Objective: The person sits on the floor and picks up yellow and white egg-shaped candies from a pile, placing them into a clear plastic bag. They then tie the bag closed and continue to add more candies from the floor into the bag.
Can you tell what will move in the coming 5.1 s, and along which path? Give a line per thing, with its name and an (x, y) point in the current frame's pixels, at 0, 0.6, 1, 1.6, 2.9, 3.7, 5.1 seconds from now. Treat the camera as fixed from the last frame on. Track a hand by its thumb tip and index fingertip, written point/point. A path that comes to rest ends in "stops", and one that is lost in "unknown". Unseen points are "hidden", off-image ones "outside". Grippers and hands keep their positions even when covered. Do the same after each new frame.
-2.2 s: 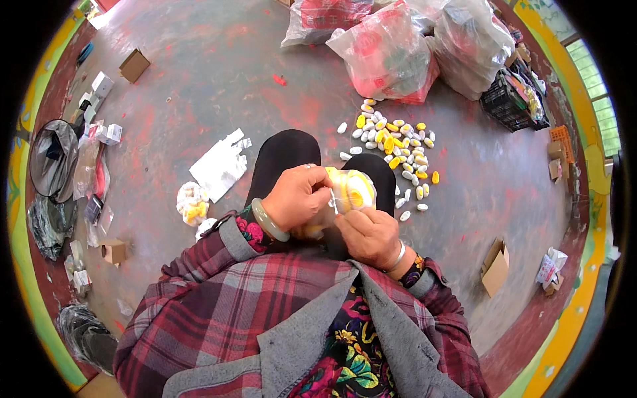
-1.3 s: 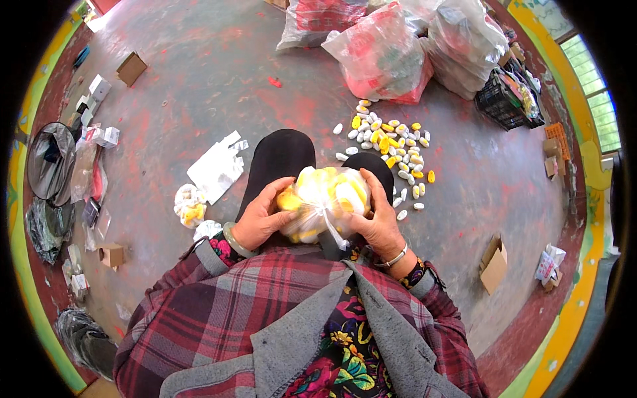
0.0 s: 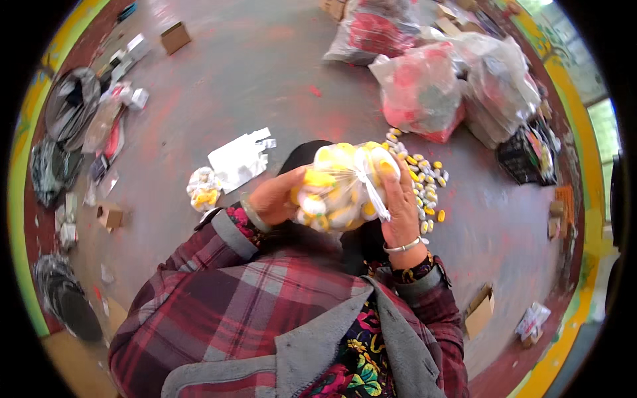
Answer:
knotted clear bag of yellow and white candies: (343, 186) (222, 167) (224, 206) (236, 197) (239, 203) stops
thin plastic bag of yellow and white candies with loop handles: (204, 189) (204, 189) (204, 189) (204, 189) (203, 187) (194, 136) (365, 209)
left hand: (305, 168)/(337, 173) (208, 183)/(229, 169) (219, 213)/(227, 208) (235, 198)/(236, 195) (210, 184)/(204, 182) (185, 149)/(185, 144) (345, 215)/(343, 206)
right hand: (392, 172)/(386, 153) (347, 174)/(346, 159) (360, 173)/(354, 171) (360, 175)/(356, 179) (359, 182)/(353, 184) (357, 178)/(353, 181) (389, 198)/(385, 213)

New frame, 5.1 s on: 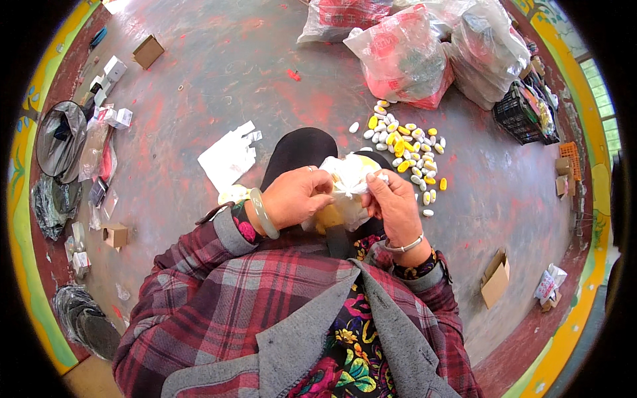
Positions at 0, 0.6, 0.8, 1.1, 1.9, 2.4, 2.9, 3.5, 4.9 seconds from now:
thin plastic bag of yellow and white candies with loop handles: (345, 191) (348, 187) (349, 190) (352, 193) (344, 194) (338, 195) (336, 197) (330, 191) (354, 190)
white egg-shaped candy: hidden hidden hidden hidden hidden hidden (338, 216) (335, 212) (412, 219)
left hand: (330, 200)/(327, 190) (334, 200)/(340, 194) (332, 199)/(337, 196) (330, 199)/(335, 196) (314, 205)/(325, 195) (289, 180)/(294, 176) (300, 186)/(299, 159) (303, 186)/(320, 163) (308, 228)/(323, 168)
right hand: (374, 176)/(371, 193) (351, 202)/(361, 206) (360, 206)/(368, 209) (386, 218)/(387, 217) (380, 188)/(370, 179) (409, 168)/(391, 176) (407, 190)/(397, 198) (353, 200)/(357, 191) (416, 209)/(420, 207)

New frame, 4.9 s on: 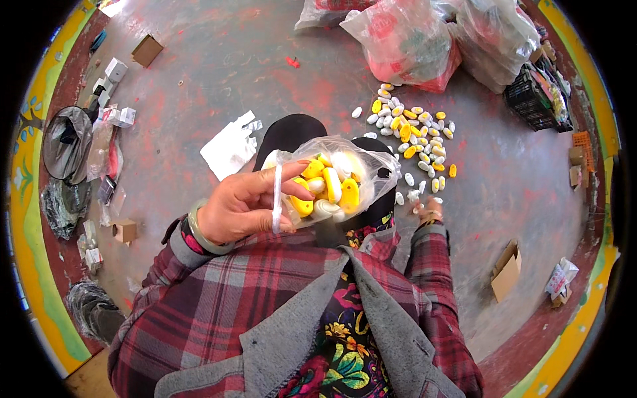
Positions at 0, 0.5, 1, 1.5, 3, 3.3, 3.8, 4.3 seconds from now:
thin plastic bag of yellow and white candies with loop handles: (326, 184) (311, 183) (298, 189) (294, 193) (308, 192) (309, 193) (309, 193) (304, 194)
white egg-shaped candy: hidden hidden (338, 209) hidden (413, 219) (423, 207) hidden hidden
left hand: (283, 225)/(299, 160) (285, 246)/(306, 178) (275, 239)/(293, 171) (276, 243)/(295, 178) (243, 228)/(259, 161) (247, 238)/(265, 171) (263, 246)/(288, 178) (267, 243)/(291, 173)
right hand: (423, 197)/(427, 195) (332, 204)/(324, 198) (339, 216)/(339, 202) (337, 175)/(343, 176) (417, 202)/(414, 204) (434, 202)/(430, 201) (373, 193)/(365, 185) (355, 213)/(349, 201)

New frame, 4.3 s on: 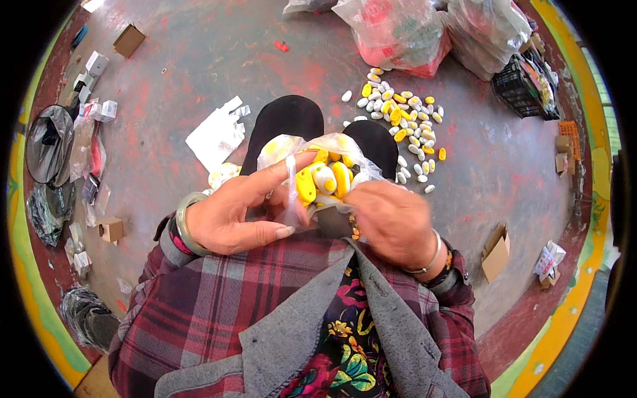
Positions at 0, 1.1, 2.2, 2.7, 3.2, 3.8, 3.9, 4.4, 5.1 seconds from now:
thin plastic bag of yellow and white candies with loop handles: (318, 175) (312, 177) (297, 174) (303, 175) (297, 178) (297, 172) (298, 171) (320, 181) (318, 179)
white egg-shaped candy: hidden (374, 200) hidden hidden hidden hidden (335, 210) (432, 178) hidden
white egg-shaped candy: hidden hidden hidden hidden hidden (284, 187) (291, 192) (433, 153) hidden
left hand: (280, 231)/(303, 154) (253, 228)/(271, 154) (248, 233)/(273, 164) (255, 236)/(281, 166) (244, 231)/(269, 167) (233, 226)/(257, 162) (236, 220)/(260, 155) (253, 214)/(269, 144) (245, 192)/(263, 131)
right hand: (366, 195)/(360, 182) (357, 205)/(347, 195) (338, 210)/(346, 208) (310, 203)/(294, 193) (333, 195)/(326, 190) (291, 192)/(288, 182) (305, 188)/(304, 207) (439, 160)/(428, 160) (453, 157)/(448, 151)

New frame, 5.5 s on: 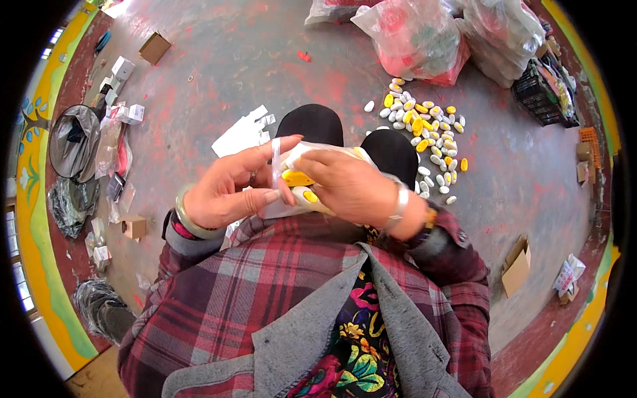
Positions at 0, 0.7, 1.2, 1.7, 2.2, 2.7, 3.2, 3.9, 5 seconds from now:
thin plastic bag of yellow and white candies with loop handles: (320, 179) (310, 182) (311, 180) (324, 180) (326, 182) (330, 184) (324, 182) (313, 192) (335, 180)
left hand: (270, 196)/(289, 141) (257, 199)/(277, 145) (251, 205)/(271, 149) (263, 206)/(283, 147) (267, 210)/(288, 155) (262, 218)/(284, 162) (289, 198)/(302, 151) (295, 180)/(308, 149) (275, 163)/(291, 157)
right hand: (320, 190)/(303, 171) (318, 191)/(311, 179) (311, 177)/(312, 172) (382, 174)/(380, 166) (389, 191)/(400, 187) (395, 170)/(399, 179) (371, 141)/(362, 163) (313, 157)/(309, 162) (430, 168)/(420, 181)

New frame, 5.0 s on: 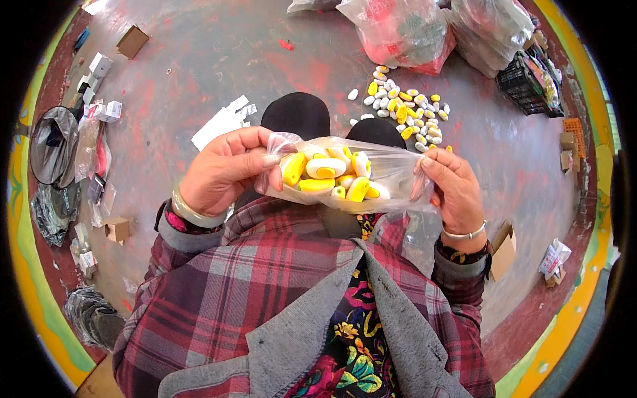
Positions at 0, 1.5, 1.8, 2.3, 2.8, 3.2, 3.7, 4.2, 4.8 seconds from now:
thin plastic bag of yellow and white candies with loop handles: (333, 173) (332, 176) (327, 164) (324, 182) (325, 152) (329, 165) (324, 167) (334, 168) (321, 168)
yellow and white egg-shaped candy: hidden hidden hidden hidden hidden (348, 160) (349, 164) (382, 164) hidden
left hand: (269, 157)/(286, 150) (241, 202)/(281, 143) (263, 134)/(288, 117) (246, 207)/(280, 168) (269, 109)/(293, 100) (258, 155)/(286, 134) (264, 170)/(294, 146) (265, 169)/(294, 146) (268, 166)/(297, 142)
right hand: (429, 161)/(419, 173) (444, 167)/(440, 166) (415, 145)/(414, 142) (396, 234)/(400, 231) (392, 182)/(396, 181) (393, 229)/(401, 225) (357, 177)/(358, 149) (389, 189)/(376, 137) (328, 181)/(315, 167)

